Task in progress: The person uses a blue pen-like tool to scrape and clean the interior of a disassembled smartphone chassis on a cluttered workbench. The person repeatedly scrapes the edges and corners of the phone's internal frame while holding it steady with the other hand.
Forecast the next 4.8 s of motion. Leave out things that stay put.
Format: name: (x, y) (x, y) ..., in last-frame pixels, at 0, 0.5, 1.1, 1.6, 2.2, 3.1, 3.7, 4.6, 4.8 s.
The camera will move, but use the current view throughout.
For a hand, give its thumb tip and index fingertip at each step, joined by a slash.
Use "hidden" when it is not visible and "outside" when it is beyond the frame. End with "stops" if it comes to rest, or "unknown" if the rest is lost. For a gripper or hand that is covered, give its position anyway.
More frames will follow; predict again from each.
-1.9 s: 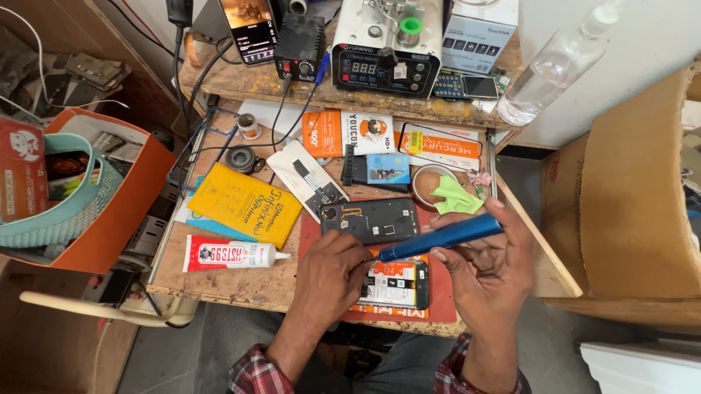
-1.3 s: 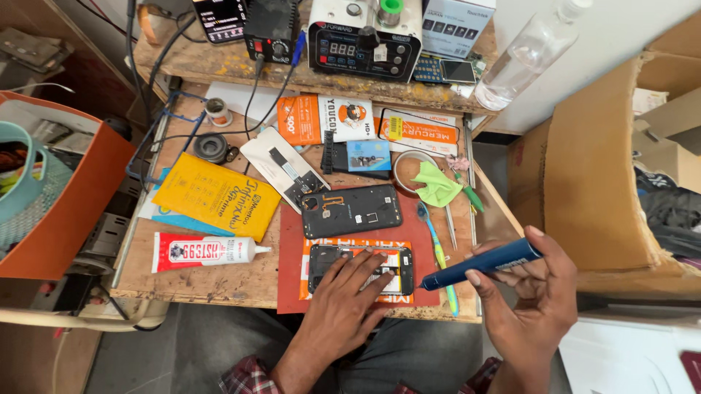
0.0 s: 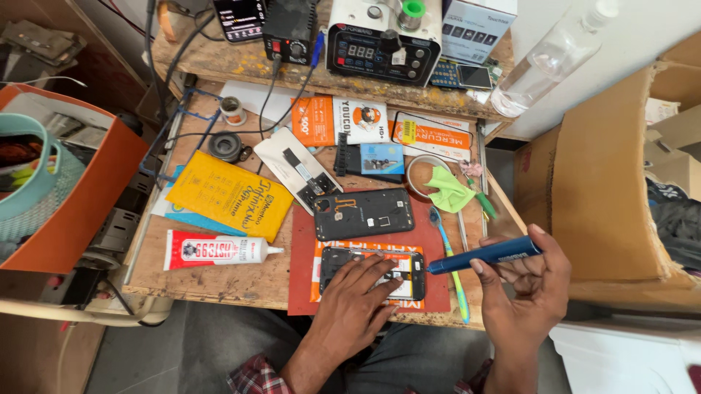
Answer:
blue pen-like electric screwdriver: (485, 255) (478, 257) (479, 256) (506, 250) (491, 249) (492, 248) (493, 248) (516, 268) (512, 269)
left hand: (394, 309)/(396, 283) (399, 312)/(400, 284) (400, 308)/(401, 285) (345, 217)/(348, 211) (366, 210)/(368, 206) (378, 198)/(372, 193) (365, 206)/(373, 196) (412, 284)/(409, 280) (414, 286)/(410, 282)
right hand: (479, 258)/(535, 228) (470, 262)/(520, 231) (471, 267)/(522, 228) (498, 256)/(561, 222) (485, 256)/(539, 216) (485, 253)/(538, 217) (486, 253)/(538, 217) (517, 270)/(597, 258) (515, 272)/(594, 254)

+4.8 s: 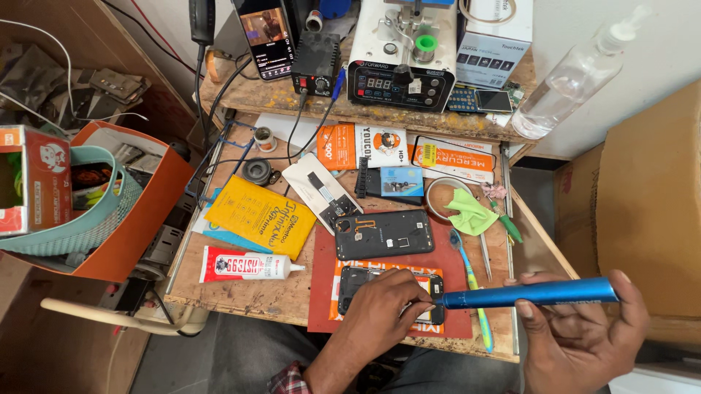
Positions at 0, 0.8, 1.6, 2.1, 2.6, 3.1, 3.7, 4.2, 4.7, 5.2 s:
blue pen-like electric screwdriver: (528, 294) (505, 297) (427, 287) (376, 284) (341, 283) (342, 286) (455, 226) (441, 230) (440, 279) (441, 283)
left hand: (427, 307)/(423, 303) (425, 320)/(420, 304) (386, 391)/(359, 309) (382, 378)/(365, 313) (379, 357)/(367, 308) (388, 375)/(361, 306) (375, 370)/(356, 302) (374, 354)/(357, 300) (359, 312)/(353, 297) (361, 315)/(356, 308)
right hand: (531, 297)/(615, 281) (505, 304)/(574, 271) (429, 293)/(484, 267) (378, 295)/(404, 262) (345, 292)/(352, 262) (349, 296)/(352, 265) (453, 227)/(505, 214) (438, 232)/(488, 214) (447, 279)/(512, 242) (447, 283)/(513, 246)

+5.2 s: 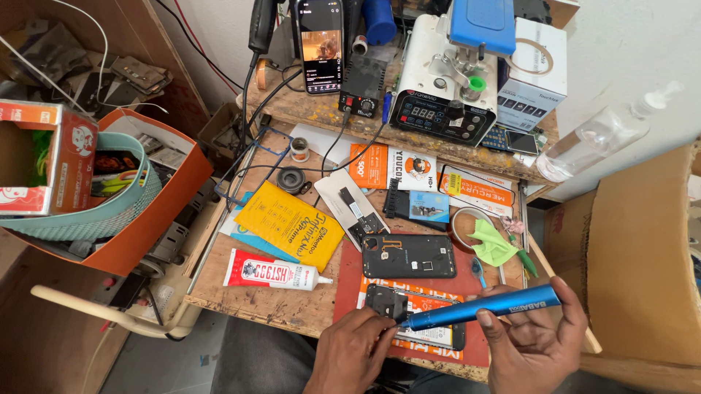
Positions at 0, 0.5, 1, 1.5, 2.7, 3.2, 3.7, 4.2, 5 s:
blue pen-like electric screwdriver: (483, 308) (479, 311) (466, 321) (449, 339) (470, 355) (518, 317) (543, 310) (519, 302) (505, 307)
left hand: (393, 332)/(389, 325) (392, 337)/(387, 331) (391, 344)/(384, 338) (388, 351)/(381, 343) (390, 352)/(386, 340) (386, 332)/(381, 329) (404, 336)/(401, 333) (409, 343)/(406, 339) (407, 342)/(403, 339)
right hand: (489, 308)/(556, 279) (483, 313)/(549, 279) (465, 327)/(529, 291) (446, 355)/(493, 322) (468, 366)/(535, 350) (527, 318)/(612, 302) (536, 310)/(613, 300) (512, 304)/(572, 281) (494, 314)/(542, 289)

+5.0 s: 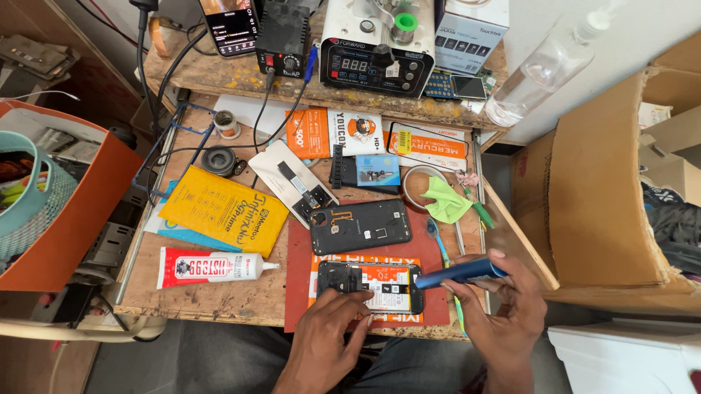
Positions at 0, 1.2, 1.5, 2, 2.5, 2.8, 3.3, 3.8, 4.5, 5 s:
blue pen-like electric screwdriver: (460, 273) (526, 327) (518, 330) (515, 333) (505, 335) (498, 337) (490, 338) (509, 314) (492, 277) (477, 281)
left hand: (366, 320)/(362, 318) (421, 374)/(419, 366) (423, 375)/(420, 367) (419, 374)/(417, 366) (421, 375)/(414, 366) (419, 373)/(408, 365) (416, 373)/(403, 366) (407, 356)/(400, 336) (383, 339)/(379, 291) (385, 346)/(380, 292)
right hand: (450, 281)/(495, 250) (523, 331)/(600, 278) (519, 335)/(589, 283) (517, 341)/(583, 288) (510, 348)/(569, 295) (503, 350)/(559, 298) (494, 353)/(545, 300) (504, 323)/(570, 277) (489, 279)/(545, 246) (474, 285)/(521, 254)

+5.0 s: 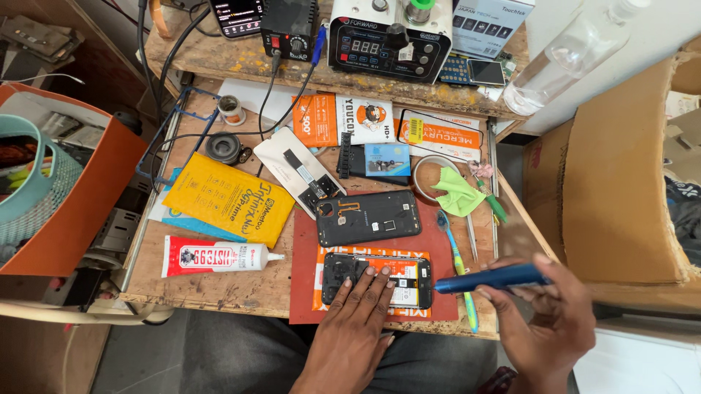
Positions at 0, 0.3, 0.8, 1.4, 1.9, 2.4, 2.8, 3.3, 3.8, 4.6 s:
blue pen-like electric screwdriver: (491, 279) (482, 286) (480, 288) (495, 273) (410, 207) (414, 209) (444, 236) (445, 254) (429, 271) (489, 290)
left hand: (391, 342)/(387, 287) (392, 343)/(387, 286) (393, 344)/(388, 286) (388, 344)/(387, 288) (370, 295)/(350, 244) (370, 285)/(348, 236) (355, 268)/(349, 244) (348, 272)/(346, 265) (346, 285)/(347, 280) (331, 311)/(326, 250)
right hand: (487, 283)/(540, 253) (474, 291)/(519, 264) (470, 293)/(518, 267) (492, 280)/(552, 243) (405, 214)/(456, 180) (411, 214)/(462, 185) (443, 238)/(514, 210) (446, 255)/(523, 227) (427, 280)/(491, 242) (483, 291)/(570, 264)

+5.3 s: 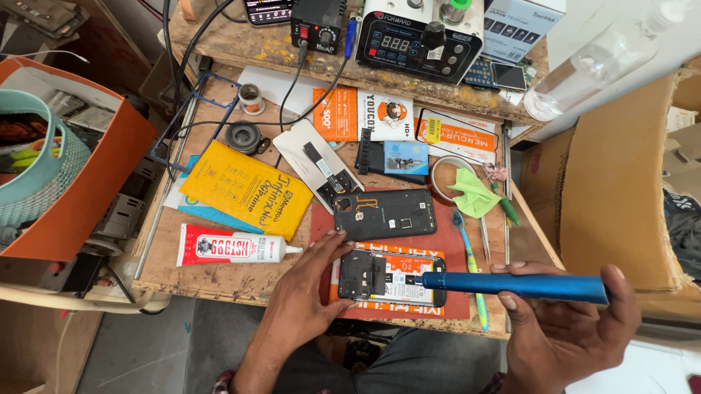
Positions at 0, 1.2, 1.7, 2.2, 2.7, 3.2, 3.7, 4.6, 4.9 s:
blue pen-like electric screwdriver: (513, 286) (535, 288) (515, 287) (507, 307) (507, 310) (510, 318) (450, 216) (497, 222) (464, 228)
small SIM card tray: (406, 223) (406, 223) (406, 223) (406, 223) (406, 223) (406, 223) (405, 226) (454, 245) (442, 242)
left hand: (352, 308)/(344, 236) (399, 359)/(403, 276) (404, 361)/(406, 284) (405, 359)/(403, 286) (404, 358)/(403, 286) (406, 357)/(405, 287) (399, 230)/(393, 219) (443, 247)/(448, 244) (424, 236)/(433, 233)
right hand: (508, 285)/(603, 272) (528, 289)/(601, 260) (508, 289)/(570, 257) (488, 314)/(550, 290) (484, 318)/(544, 293) (505, 333)/(554, 288) (435, 221)/(444, 215) (476, 226)/(483, 217) (453, 234)/(462, 231)

